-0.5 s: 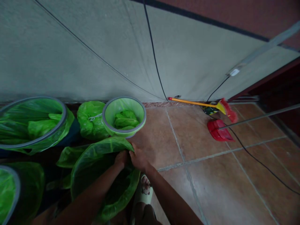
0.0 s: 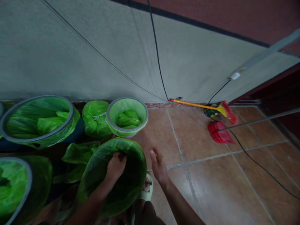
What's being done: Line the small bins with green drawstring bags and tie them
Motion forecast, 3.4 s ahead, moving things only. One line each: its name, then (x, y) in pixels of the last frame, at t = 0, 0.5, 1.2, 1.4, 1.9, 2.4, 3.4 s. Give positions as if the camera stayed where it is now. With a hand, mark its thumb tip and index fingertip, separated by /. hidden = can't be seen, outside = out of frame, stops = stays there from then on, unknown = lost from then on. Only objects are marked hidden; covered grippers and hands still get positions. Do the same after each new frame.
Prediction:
green drawstring bag: (113, 177) (113, 175) (115, 169) (115, 169) (115, 172) stops
small blue bin: (114, 179) (114, 178) (116, 172) (116, 172) (116, 175) stops
left hand: (124, 157)/(122, 157) (132, 150)/(132, 152) (132, 146)/(129, 145) (130, 146)/(130, 148) (127, 157)/(126, 157) (123, 158)/(125, 160) (126, 155)/(125, 155)
right hand: (150, 153)/(151, 146) (139, 151)/(137, 144) (141, 135)/(136, 137) (137, 138)/(132, 140) (140, 137)/(139, 133) (136, 143)/(134, 140) unknown

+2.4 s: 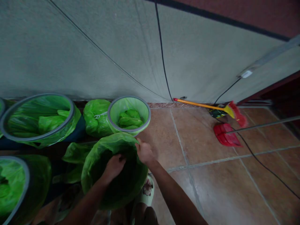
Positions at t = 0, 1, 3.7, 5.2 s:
green drawstring bag: (115, 171) (116, 172) (108, 182) (108, 182)
small blue bin: (116, 174) (117, 176) (109, 184) (109, 184)
small gray bin rim ring: (129, 114) (129, 114) (119, 168) (114, 177)
left hand: (124, 159)/(126, 160) (127, 156)/(125, 155) (81, 146)/(86, 156) (79, 175)/(80, 179)

